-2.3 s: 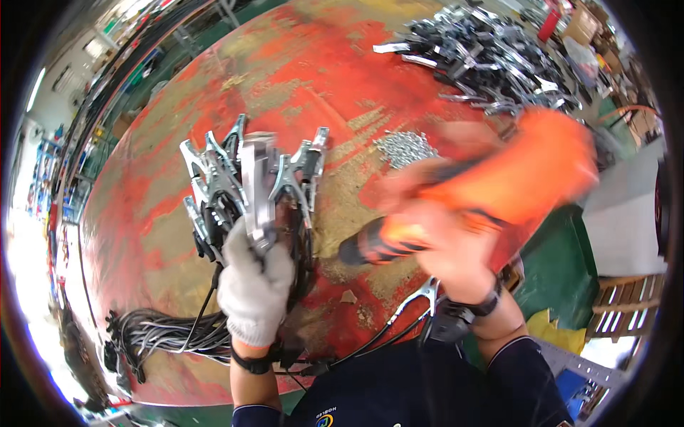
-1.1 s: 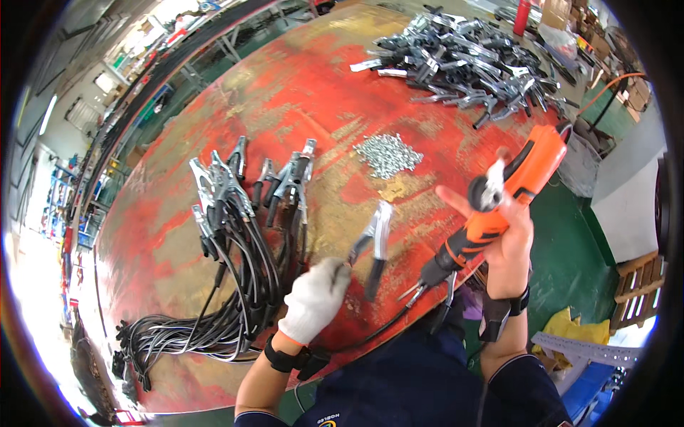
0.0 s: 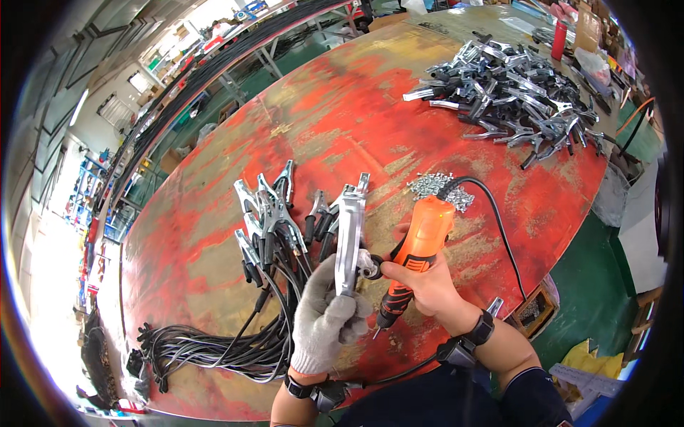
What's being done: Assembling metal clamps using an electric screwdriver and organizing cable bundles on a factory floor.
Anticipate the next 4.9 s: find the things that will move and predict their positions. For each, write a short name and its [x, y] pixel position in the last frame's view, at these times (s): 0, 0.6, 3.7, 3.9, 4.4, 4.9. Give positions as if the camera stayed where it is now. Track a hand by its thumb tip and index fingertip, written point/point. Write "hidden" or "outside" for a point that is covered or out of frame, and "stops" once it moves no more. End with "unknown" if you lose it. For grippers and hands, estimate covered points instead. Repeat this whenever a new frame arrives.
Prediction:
orange electric screwdriver: [419, 254] [471, 236] [581, 267] [534, 262] [497, 252] [444, 246]
metal clamp with black cable: [348, 243] [355, 245] hidden [378, 229] stops
metal clamp with black cable: [492, 310] hidden [440, 264] [442, 260] [418, 224] [400, 236]
left hand: [350, 297]/[340, 265] [367, 285]/[359, 264] [408, 299]/[408, 288] [422, 287]/[425, 294] [391, 276]/[388, 264] [398, 289]/[389, 259]
right hand: [385, 267]/[398, 232] [426, 253]/[463, 192] [565, 273]/[574, 231] [509, 274]/[525, 225] [464, 264]/[482, 221] [408, 267]/[421, 230]

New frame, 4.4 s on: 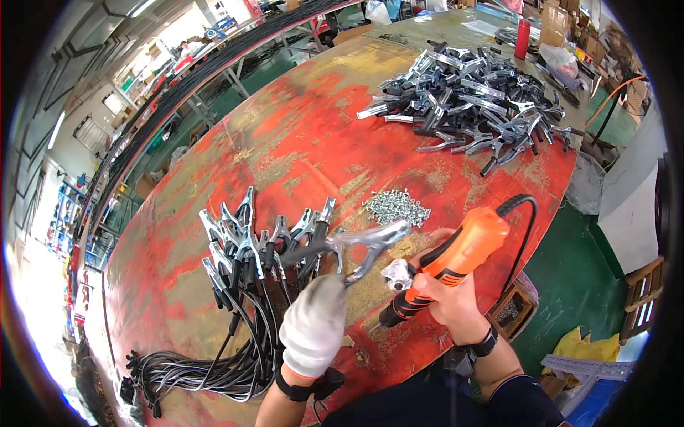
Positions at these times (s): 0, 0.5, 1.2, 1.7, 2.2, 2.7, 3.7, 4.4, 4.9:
orange electric screwdriver: [449, 265] [395, 261] [472, 288] [449, 303] [466, 285] [424, 256] [508, 287] hidden hidden
metal clamp with black cable: [361, 243] [347, 256] [345, 253] [337, 254] [325, 241] [281, 243] hidden hidden hidden
bunch of black cables with clamps: [254, 352] [254, 352] [254, 352] [254, 352] [254, 352] [254, 352] [262, 317] [195, 273] [214, 273]
left hand: [343, 295]/[337, 283] [347, 308]/[341, 277] [352, 289]/[356, 272] [352, 290]/[342, 270] [329, 285]/[306, 262] [296, 287]/[280, 262] [319, 356]/[282, 325] [224, 220]/[202, 204] [264, 400]/[237, 395]
right hand: [413, 280]/[432, 234] [360, 285]/[372, 247] [474, 301]/[555, 215] [435, 314]/[541, 250] [465, 297]/[525, 219] [400, 262]/[420, 222] [507, 291]/[509, 286] [545, 294]/[557, 284] [539, 210]/[550, 194]

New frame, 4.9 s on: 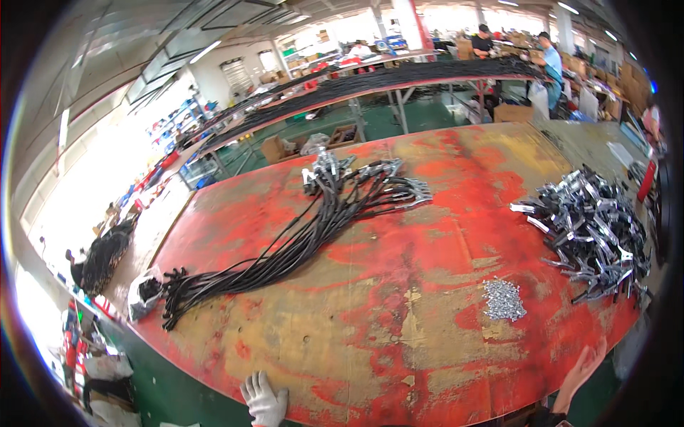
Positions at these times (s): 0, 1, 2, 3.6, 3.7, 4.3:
left hand: [285, 387]/[266, 370] [248, 419]/[233, 407] outside [112, 367]/[114, 370] [112, 366]/[114, 369] [91, 331]/[93, 333]
right hand: [589, 350]/[603, 339] [253, 327]/[236, 309] [193, 330]/[178, 320] [92, 291]/[93, 290] [90, 292]/[91, 292] [108, 260]/[112, 256]

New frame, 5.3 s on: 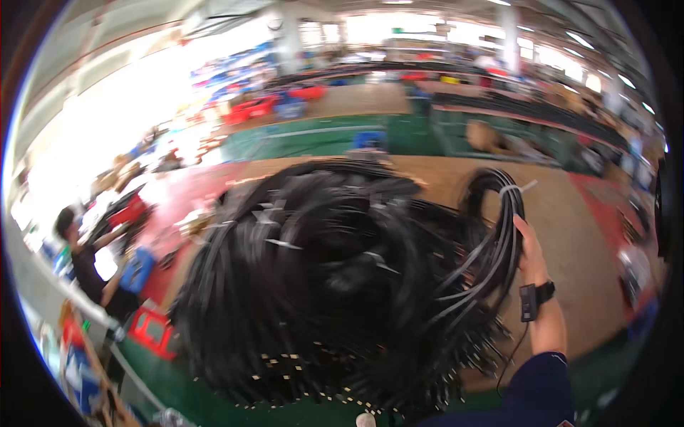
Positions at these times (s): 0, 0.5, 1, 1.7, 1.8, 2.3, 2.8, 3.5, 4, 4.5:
left hand: outside [318, 418]/[315, 411] [498, 402]/[496, 394] unknown

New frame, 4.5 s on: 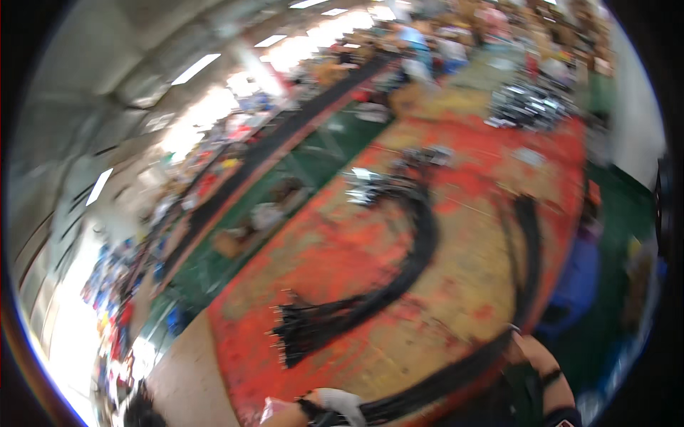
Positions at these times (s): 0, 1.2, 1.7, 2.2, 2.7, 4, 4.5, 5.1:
bundle of black cables with copper lugs: [497, 347] [499, 328] [488, 339] [481, 342] stops
clear plastic bag of black parts: [273, 411] [273, 411] [273, 411] [273, 411] outside [499, 235] stops
white zip tie: [514, 328] [489, 338] stops
left hand: outside [456, 378]/[447, 353] [460, 370]/[452, 349] [363, 407]/[332, 406] outside [510, 219]/[511, 208] [589, 319]/[593, 310] [497, 353]/[492, 343]
right hand: [514, 336]/[506, 344] [498, 271]/[511, 242] [518, 269]/[521, 248] [531, 249]/[535, 234] [551, 332]/[559, 315] outside unknown

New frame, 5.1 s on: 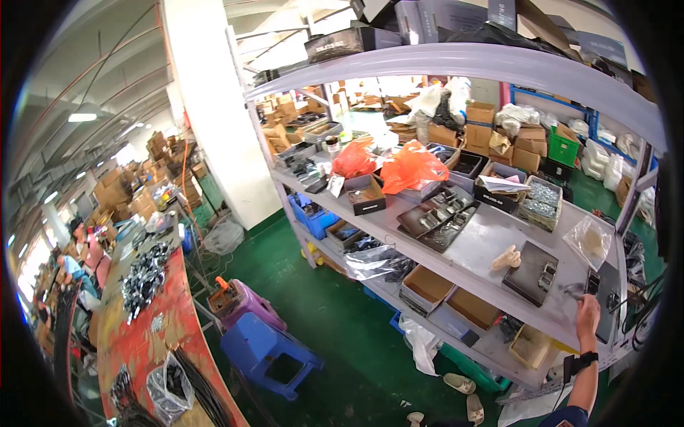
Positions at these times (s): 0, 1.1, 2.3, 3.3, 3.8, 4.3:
teal-handled cutting pliers: [577, 292] [227, 406] [240, 425] outside outside [453, 412]
white zip tie: outside outside outside outside outside [457, 418]
right hand: [579, 304]/[583, 298] [235, 422]/[238, 422] [241, 419]/[228, 423] outside outside [450, 425]/[456, 416]

